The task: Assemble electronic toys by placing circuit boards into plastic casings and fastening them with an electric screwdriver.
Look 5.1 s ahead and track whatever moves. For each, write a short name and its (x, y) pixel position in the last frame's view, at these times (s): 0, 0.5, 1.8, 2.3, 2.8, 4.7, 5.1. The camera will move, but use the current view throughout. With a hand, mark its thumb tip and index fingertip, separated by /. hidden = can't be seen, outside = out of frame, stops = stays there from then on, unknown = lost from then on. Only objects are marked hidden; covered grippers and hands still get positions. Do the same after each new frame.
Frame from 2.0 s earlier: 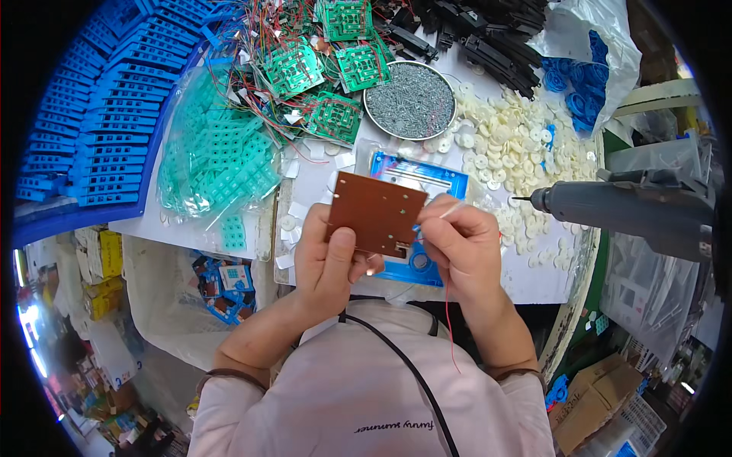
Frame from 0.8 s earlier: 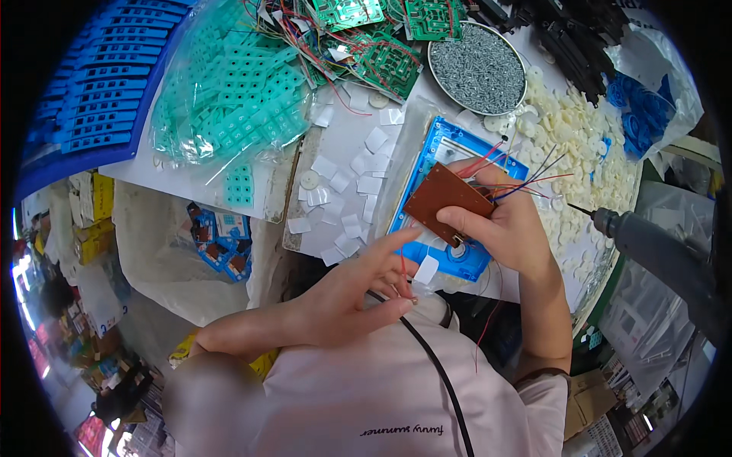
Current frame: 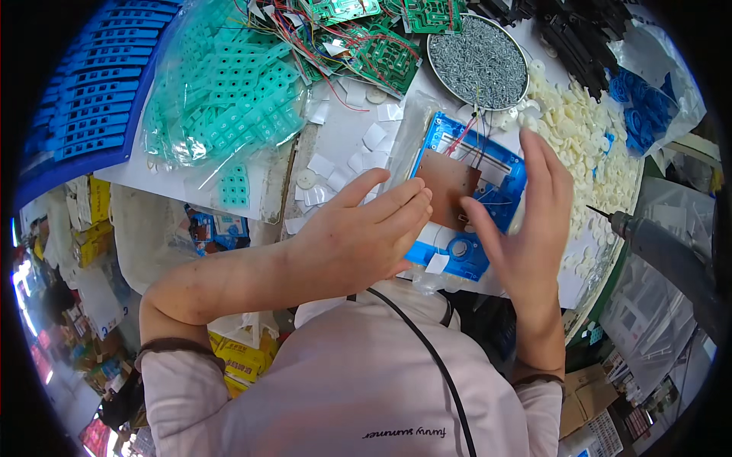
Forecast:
gray electric screwdriver: (671, 255) (671, 255) (671, 255) (645, 305) (648, 299) (627, 299) (627, 299)
left hand: (396, 266)/(421, 214) (399, 269)/(424, 211) (512, 62)/(498, 54) (472, 218)/(483, 214) (489, 190)/(500, 173) (436, 226)/(446, 217) (450, 216)/(464, 206)
right hand: (473, 197)/(515, 140) (422, 253)/(446, 186) (703, 290)/(715, 246) (651, 353)/(655, 289) (651, 340)/(656, 271) (598, 369)/(609, 294) (596, 361)/(611, 290)

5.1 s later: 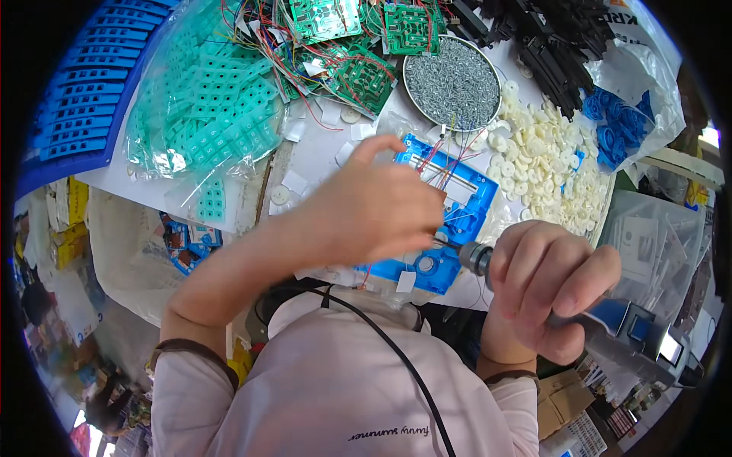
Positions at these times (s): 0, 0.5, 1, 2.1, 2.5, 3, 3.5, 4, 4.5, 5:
gray electric screwdriver: (589, 311) (565, 290) (557, 255) (552, 308) (527, 323) (612, 255) (657, 230) stops
left hand: (416, 233)/(430, 224) (452, 68)/(447, 70) (391, 161)/(379, 154) (383, 241)/(400, 222) (363, 239)/(390, 223) (354, 288)/(338, 282) (353, 278)/(337, 279) (343, 183)/(339, 180) (377, 244)/(376, 234) (379, 246)/(381, 240)
right hand: (555, 369)/(567, 306) (513, 338)/(531, 269) (439, 246)/(471, 204) (454, 335)/(478, 284) (396, 307)/(426, 289) (580, 333)/(654, 195) (406, 291)/(413, 274) (421, 244)/(423, 239) (404, 239)/(409, 232) (405, 242)/(409, 235)

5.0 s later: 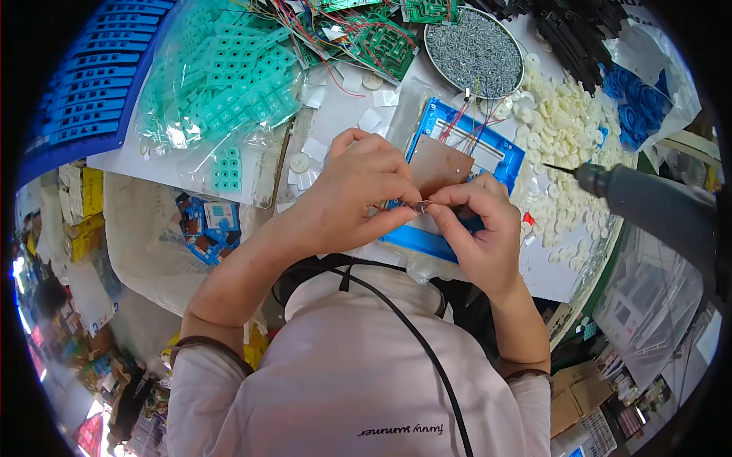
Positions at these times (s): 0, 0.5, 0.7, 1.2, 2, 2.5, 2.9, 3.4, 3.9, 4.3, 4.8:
left hand: (405, 215)/(407, 208) (399, 204)/(409, 202) (393, 202)/(407, 199) (398, 206)/(408, 199) (407, 217)/(410, 217) (404, 207)/(411, 207) (408, 205)/(415, 193) (406, 217)/(415, 206) (408, 216)/(410, 196) (355, 227)/(345, 220) (405, 160)/(391, 158)
right hand: (432, 211)/(437, 203) (430, 211)/(436, 204) (429, 212)/(435, 205) (434, 212)/(439, 205) (431, 225)/(437, 213) (430, 228)/(435, 218) (424, 234)/(423, 222) (434, 237)/(429, 221) (435, 247)/(428, 215) (435, 250)/(419, 217) (432, 256)/(401, 205)

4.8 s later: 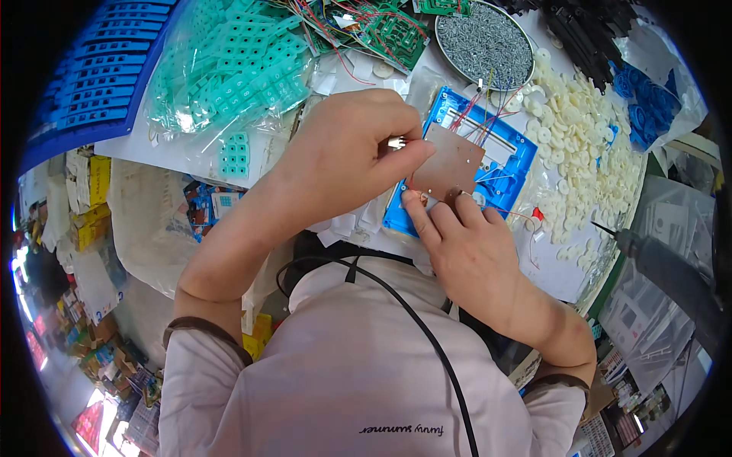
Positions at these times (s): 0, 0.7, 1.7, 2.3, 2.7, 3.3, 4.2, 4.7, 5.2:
left hand: (416, 148)/(402, 145) (433, 161)/(435, 119) (447, 186)/(457, 143) (449, 243)/(470, 222) (418, 249)/(433, 243) (418, 254)/(462, 253) (457, 132)/(465, 119) (471, 125)/(469, 116) (469, 108)/(469, 97)
right hand: (441, 248)/(411, 195) (445, 250)/(427, 207) (444, 246)/(423, 210) (478, 257)/(484, 244) (465, 263)/(469, 254) (475, 258)/(469, 248) (476, 135)/(488, 136) (486, 139)/(490, 143) (475, 127)/(488, 137)

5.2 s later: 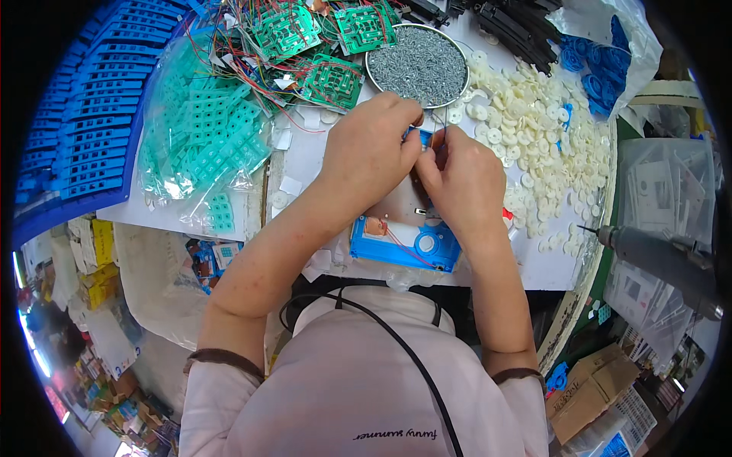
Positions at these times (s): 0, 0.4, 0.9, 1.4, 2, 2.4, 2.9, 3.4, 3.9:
left hand: (412, 132)/(409, 122) (394, 144)/(390, 134) (398, 141)/(400, 130) (415, 155)/(424, 144) (420, 165)/(425, 156) (414, 187)/(416, 177) (409, 201)/(413, 185) (417, 172)/(419, 165) (423, 175)/(421, 172)
right hand: (422, 147)/(438, 153) (429, 168)/(429, 162) (420, 215)/(409, 207) (444, 159)/(445, 139) (431, 214)/(437, 212) (433, 221)/(436, 218) (434, 223)/(441, 224) (453, 204)/(448, 192) (439, 194)/(439, 184)

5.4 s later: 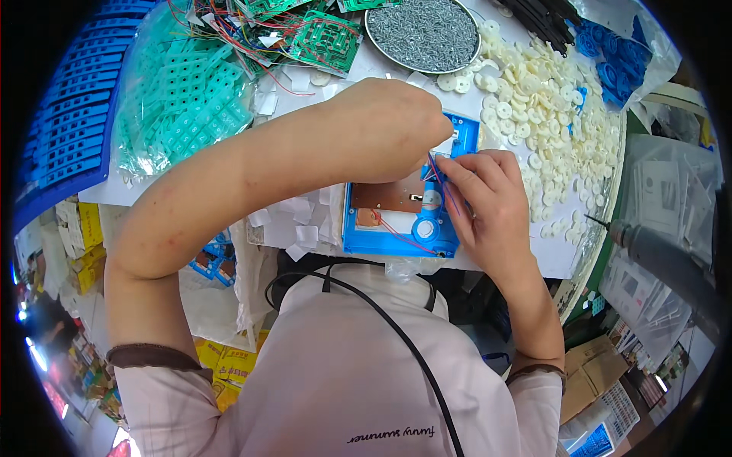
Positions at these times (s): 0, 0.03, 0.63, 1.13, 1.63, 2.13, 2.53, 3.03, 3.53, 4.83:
left hand: (418, 145)/(413, 140) (419, 145)/(413, 141) (421, 155)/(410, 146) (421, 159)/(415, 150) (414, 157)/(417, 146) (406, 136)/(403, 130) (404, 170)/(412, 158) (408, 164)/(427, 154) (404, 141)/(404, 135) (382, 213)/(391, 180)
right hand: (450, 187)/(443, 160) (451, 187)/(444, 159) (450, 188)/(446, 163) (454, 186)/(450, 165) (458, 190)/(456, 169) (436, 190)/(428, 163) (438, 196)/(431, 170) (436, 195)/(431, 164) (436, 199)/(432, 162) (436, 201)/(431, 156)

